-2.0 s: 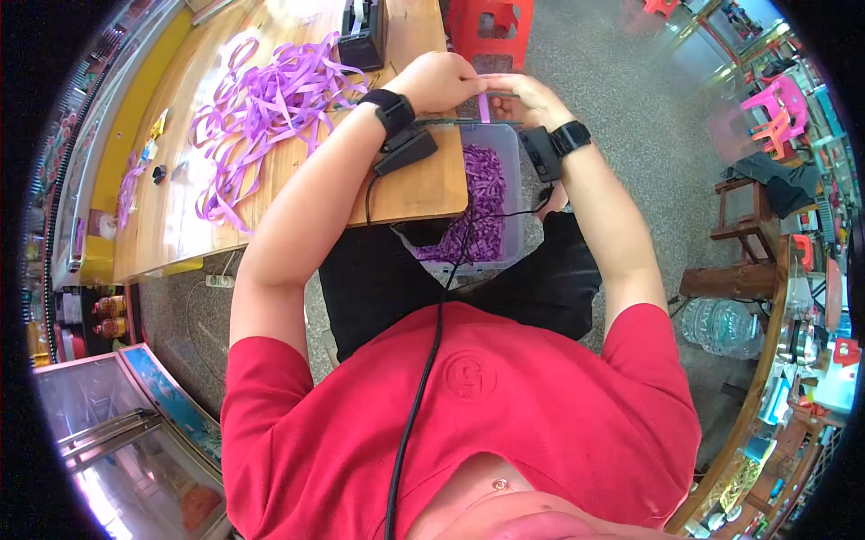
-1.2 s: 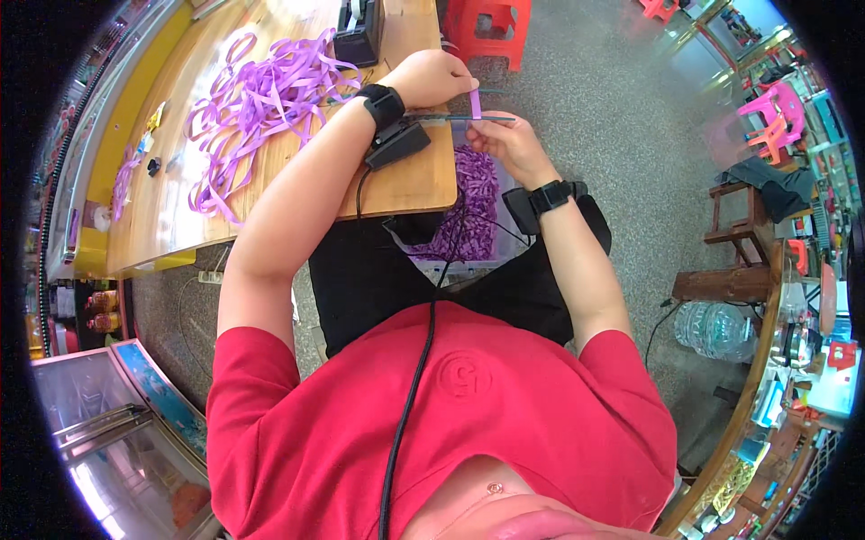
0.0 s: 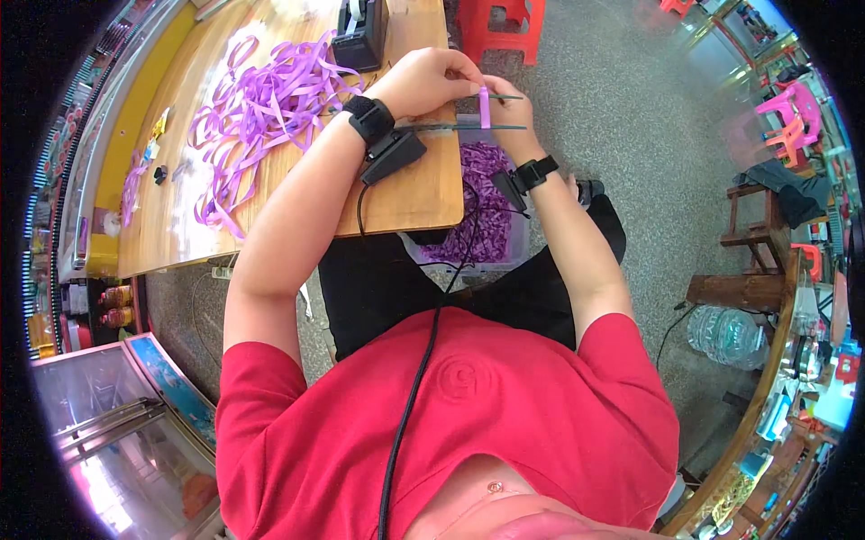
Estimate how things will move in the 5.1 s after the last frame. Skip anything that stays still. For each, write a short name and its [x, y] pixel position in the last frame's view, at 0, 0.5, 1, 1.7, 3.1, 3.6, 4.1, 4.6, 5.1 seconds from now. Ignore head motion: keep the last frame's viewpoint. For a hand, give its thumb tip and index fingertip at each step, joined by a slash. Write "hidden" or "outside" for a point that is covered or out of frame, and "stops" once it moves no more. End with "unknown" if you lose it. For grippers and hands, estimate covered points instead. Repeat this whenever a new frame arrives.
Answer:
piece of clear tape: hidden hidden hidden hidden [356, 4] [352, 25] [373, 51] [380, 38] [492, 104]
left hand: [471, 86]/[471, 81] [474, 96]/[481, 87] [477, 91]/[476, 86] [489, 113]/[469, 135] [506, 132]/[504, 153] [514, 125]/[505, 145] [517, 133]/[509, 151] [503, 127]/[491, 152] [492, 132]/[477, 157]
right hand: [481, 87]/[475, 80] [475, 89]/[470, 76] [478, 141]/[470, 144] [491, 133]/[473, 135] [361, 8]/[369, 17] [354, 31]/[368, 37] [368, 53]/[380, 66] [391, 45]/[407, 55] [492, 107]/[502, 106]

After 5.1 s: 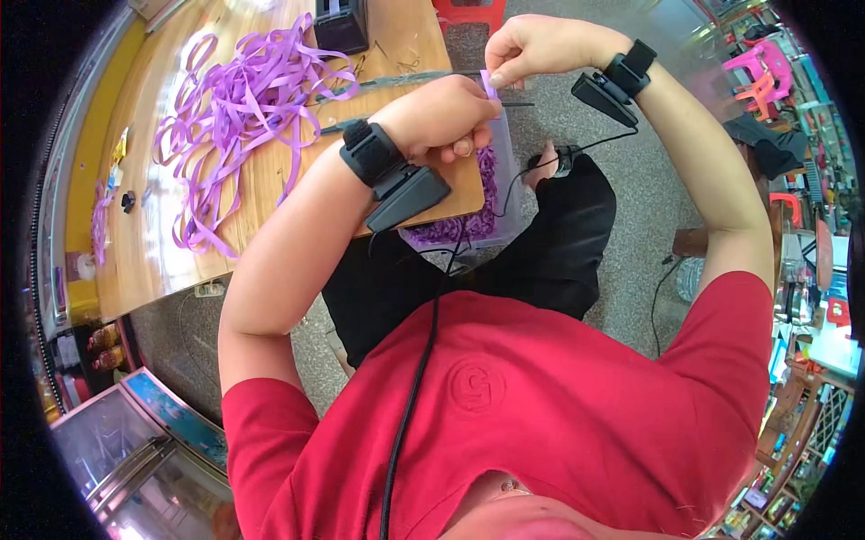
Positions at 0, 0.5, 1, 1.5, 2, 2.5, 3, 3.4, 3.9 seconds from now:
left hand: [498, 109]/[484, 136] [500, 108]/[492, 126] [496, 104]/[489, 122] [495, 105]/[492, 123] [487, 110]/[471, 134] [490, 104]/[485, 126] stops
right hand: [493, 83]/[501, 81] [497, 82]/[507, 77] [495, 81]/[502, 63] [510, 102]/[485, 103] [539, 68]/[507, 38] [510, 79]/[473, 92] [505, 81]/[470, 89] [495, 97]/[481, 104] [474, 86]/[441, 91]

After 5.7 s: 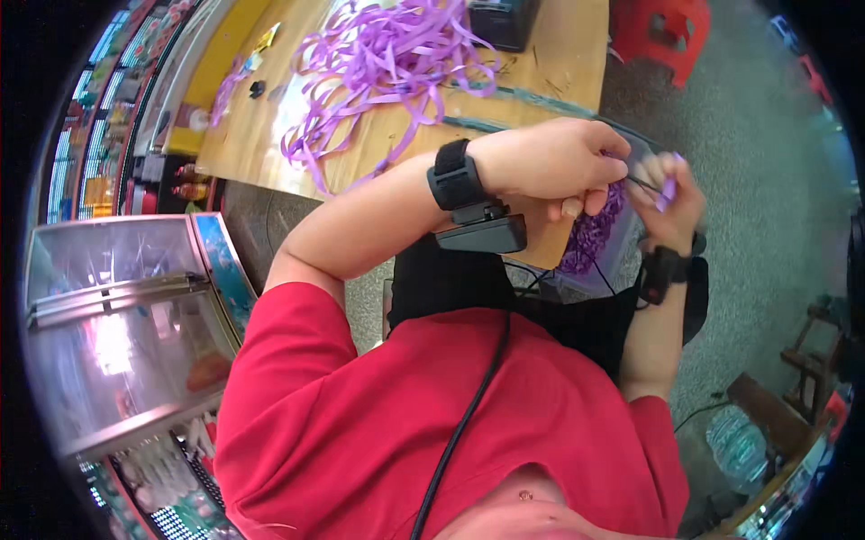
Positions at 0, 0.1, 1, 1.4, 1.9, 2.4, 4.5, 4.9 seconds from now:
purple ribbon loop: hidden hidden outside outside [736, 234] [690, 239] [615, 135] [616, 138]
left hand: [618, 172]/[618, 175] [612, 156]/[620, 152] outside unknown
right hand: [664, 163]/[645, 166] [699, 183]/[679, 185] [731, 220]/[732, 202] [730, 126]/[749, 64] [815, 299]/[789, 271] [733, 259]/[754, 232] [637, 136]/[623, 105] [619, 136]/[612, 113]

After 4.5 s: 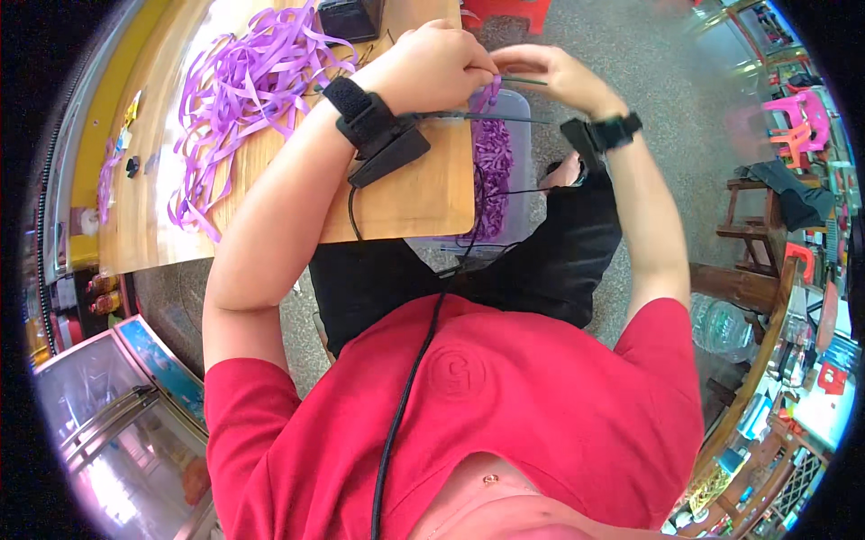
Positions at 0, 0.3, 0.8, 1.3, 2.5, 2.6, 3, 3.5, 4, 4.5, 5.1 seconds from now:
purple ribbon loop: [488, 92] [489, 94] [485, 120] [490, 175] [484, 192] [483, 190] [486, 189] [491, 188] [494, 200] [490, 190] [502, 219]
left hand: [485, 76]/[486, 70] [485, 75]/[485, 71] [489, 76]/[490, 76] [519, 111]/[528, 85] [473, 273]/[476, 264] [480, 277]/[479, 271] [482, 284]/[474, 280] [489, 281]/[479, 277] [485, 312]/[478, 304] [481, 293]/[473, 284] [490, 346]/[486, 336]
right hand: [509, 86]/[488, 62] [492, 91]/[479, 72] [472, 153]/[469, 162] [478, 251]/[478, 260] [475, 283]/[476, 290] [475, 283]/[474, 288] [490, 238]/[485, 232] [494, 118]/[484, 117] [493, 116]/[487, 114] [493, 117]/[484, 112] [495, 132]/[487, 134]

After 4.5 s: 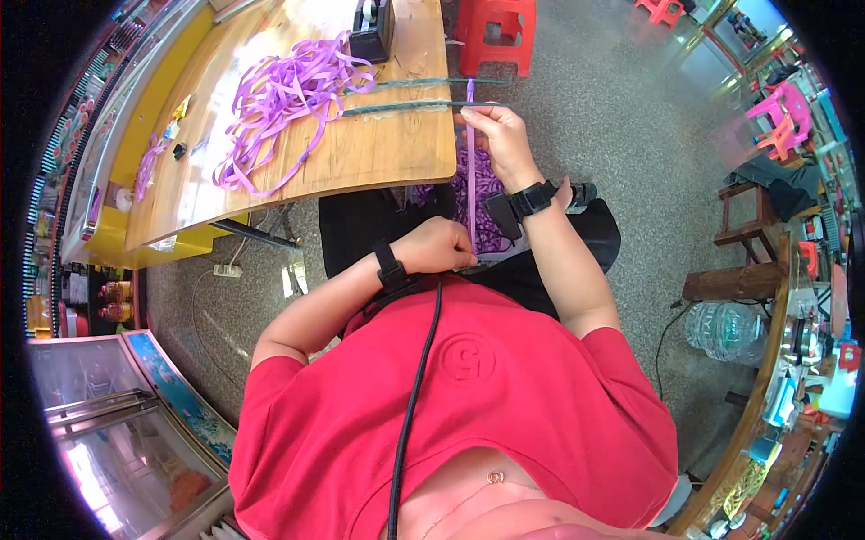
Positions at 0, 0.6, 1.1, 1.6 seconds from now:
purple ribbon loop: [472, 169] [479, 178] [484, 166] [469, 53]
left hand: [473, 263]/[466, 258] [478, 286]/[475, 280] [489, 260]/[497, 246] [458, 38]/[459, 33]
right hand: [468, 112]/[462, 111] [470, 121]/[465, 126] [500, 170]/[478, 154] [465, 42]/[468, 38]

